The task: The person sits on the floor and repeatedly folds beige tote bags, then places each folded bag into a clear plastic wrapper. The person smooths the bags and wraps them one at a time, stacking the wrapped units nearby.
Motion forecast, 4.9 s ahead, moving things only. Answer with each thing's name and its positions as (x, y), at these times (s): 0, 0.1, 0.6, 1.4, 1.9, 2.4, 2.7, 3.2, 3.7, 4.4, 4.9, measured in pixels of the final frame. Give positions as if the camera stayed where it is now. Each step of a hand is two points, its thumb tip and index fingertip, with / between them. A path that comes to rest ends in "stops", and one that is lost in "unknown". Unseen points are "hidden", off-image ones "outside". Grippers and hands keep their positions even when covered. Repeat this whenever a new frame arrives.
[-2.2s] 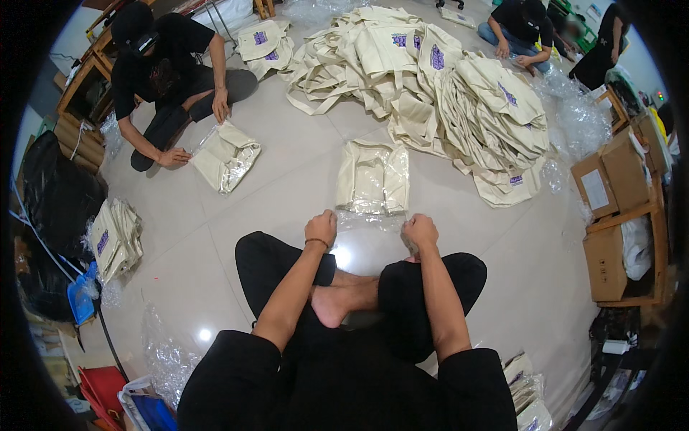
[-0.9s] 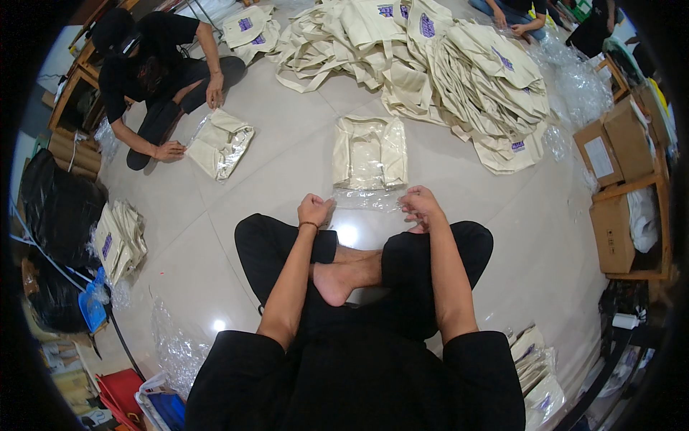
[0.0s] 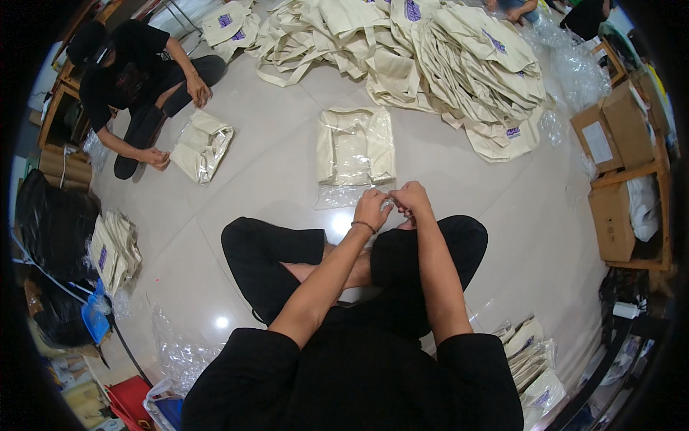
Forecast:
left hand: (392, 209)/(388, 198) (391, 209)/(387, 198) (387, 214)/(386, 202) (378, 218)/(377, 197) (361, 222)/(358, 201) (355, 218)/(355, 213) (365, 218)/(362, 215) (363, 220)/(362, 219) (361, 224)/(361, 222) (369, 220)/(369, 217) (370, 223)/(370, 222)
right hand: (392, 192)/(398, 200) (392, 193)/(399, 202) (387, 197)/(391, 206) (399, 208)/(406, 211) (400, 210)/(408, 211) (408, 196)/(418, 195) (386, 154)/(392, 142) (367, 166)/(374, 144) unknown

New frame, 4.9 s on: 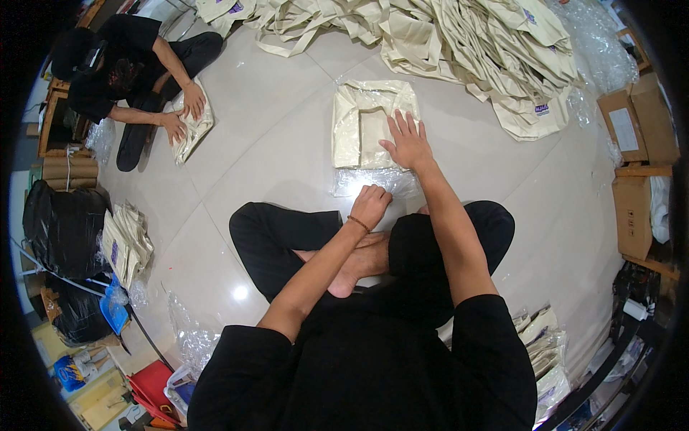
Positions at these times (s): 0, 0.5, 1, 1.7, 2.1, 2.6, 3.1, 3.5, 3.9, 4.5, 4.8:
left hand: (388, 202)/(388, 200) (389, 200)/(387, 197) (395, 211)/(399, 197) (365, 205)/(364, 201) (363, 200)/(363, 197) (353, 200)/(356, 196) (352, 196)/(354, 194) (359, 196)/(361, 192) (357, 197)/(359, 193) (359, 199)/(360, 193) (357, 203)/(357, 200)

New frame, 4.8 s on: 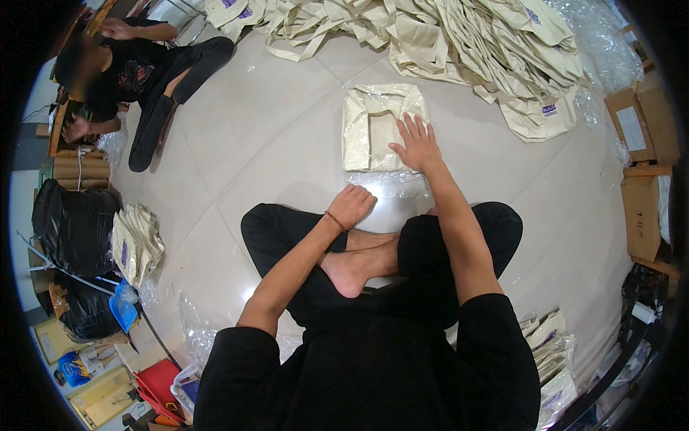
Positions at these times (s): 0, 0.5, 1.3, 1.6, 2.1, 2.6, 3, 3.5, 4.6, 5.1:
left hand: (367, 205)/(367, 202) (384, 213)/(382, 209) (348, 201)/(336, 187) (352, 198)/(338, 185) (377, 145)/(366, 119) (382, 145)/(362, 116) (381, 126)/(363, 103) (379, 127)/(362, 104) (346, 192)/(355, 183) (351, 192)/(356, 188)

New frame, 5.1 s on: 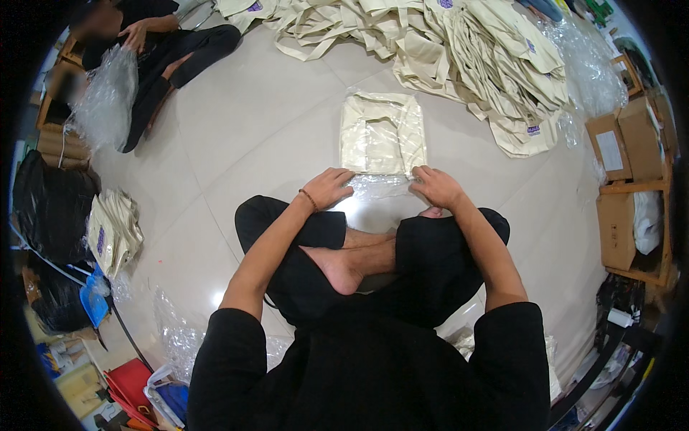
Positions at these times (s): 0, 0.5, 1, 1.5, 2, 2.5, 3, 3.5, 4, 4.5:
left hand: (345, 193)/(350, 190) (346, 193)/(347, 187) (352, 188)/(343, 184) (352, 187)/(354, 183) (348, 185)/(346, 180) (346, 181)/(341, 176) (350, 192)/(343, 171) (351, 181)/(346, 176) (349, 164)/(344, 166) (347, 166)/(340, 168)
right hand: (424, 193)/(418, 187) (409, 208)/(413, 187) (404, 199)/(411, 181) (418, 193)/(417, 186) (422, 188)/(420, 183) (421, 179)/(421, 176) (426, 172)/(427, 172) (428, 178)/(429, 168) (429, 171)/(429, 167) (425, 166)/(427, 159)

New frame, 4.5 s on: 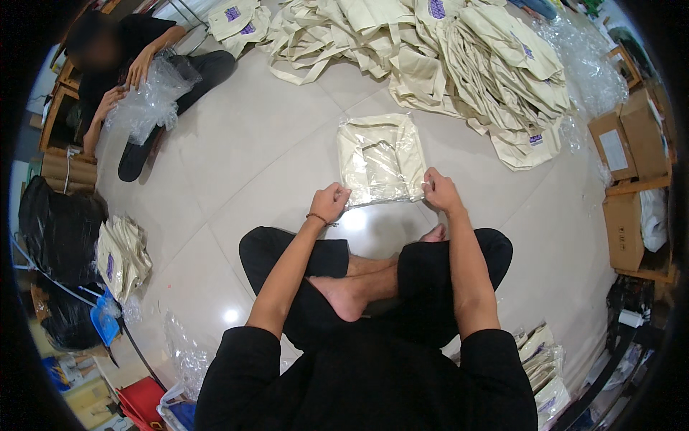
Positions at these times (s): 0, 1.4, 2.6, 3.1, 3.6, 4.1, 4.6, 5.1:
folded beige tote bag in clear plastic wrapper: (381, 159) (373, 180) (619, 366) (551, 313) (534, 303) stops
beige tote bag with purple print: (520, 50) (520, 50) (520, 50) (520, 50) (520, 50) (520, 50) (530, 12) (562, 71)
left hand: (348, 191)/(341, 194) (371, 209)/(369, 209) (336, 189)/(332, 195) (305, 200)/(302, 200) (291, 246)/(285, 235) (284, 256)/(280, 251) (285, 254)/(283, 250) (303, 247)/(290, 232)
right hand: (427, 186)/(428, 179) (399, 209)/(384, 173) unknown

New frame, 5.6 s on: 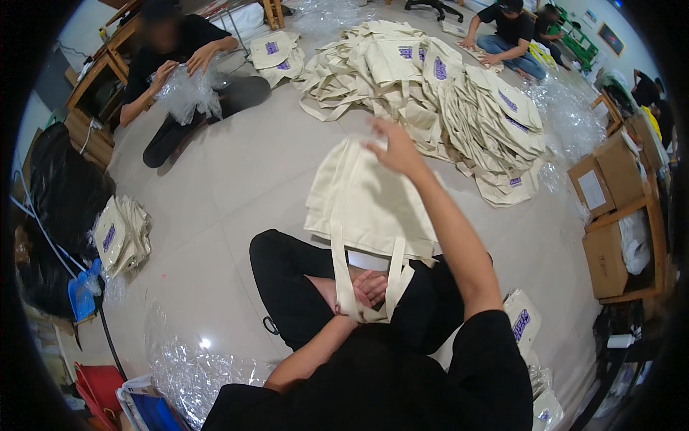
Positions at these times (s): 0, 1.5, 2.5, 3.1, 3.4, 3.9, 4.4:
left hand: (352, 275)/(374, 272) (339, 226)/(326, 223) (343, 225)/(331, 227) (337, 259)/(329, 244) (337, 246)/(328, 237) (341, 250)/(330, 234) (341, 248)/(332, 229)
right hand: (367, 144)/(370, 129) (393, 223)/(400, 228) (396, 219)/(402, 222) (401, 253)/(407, 245) (400, 256)/(399, 247) (398, 247)/(396, 245) (395, 253)/(396, 246)

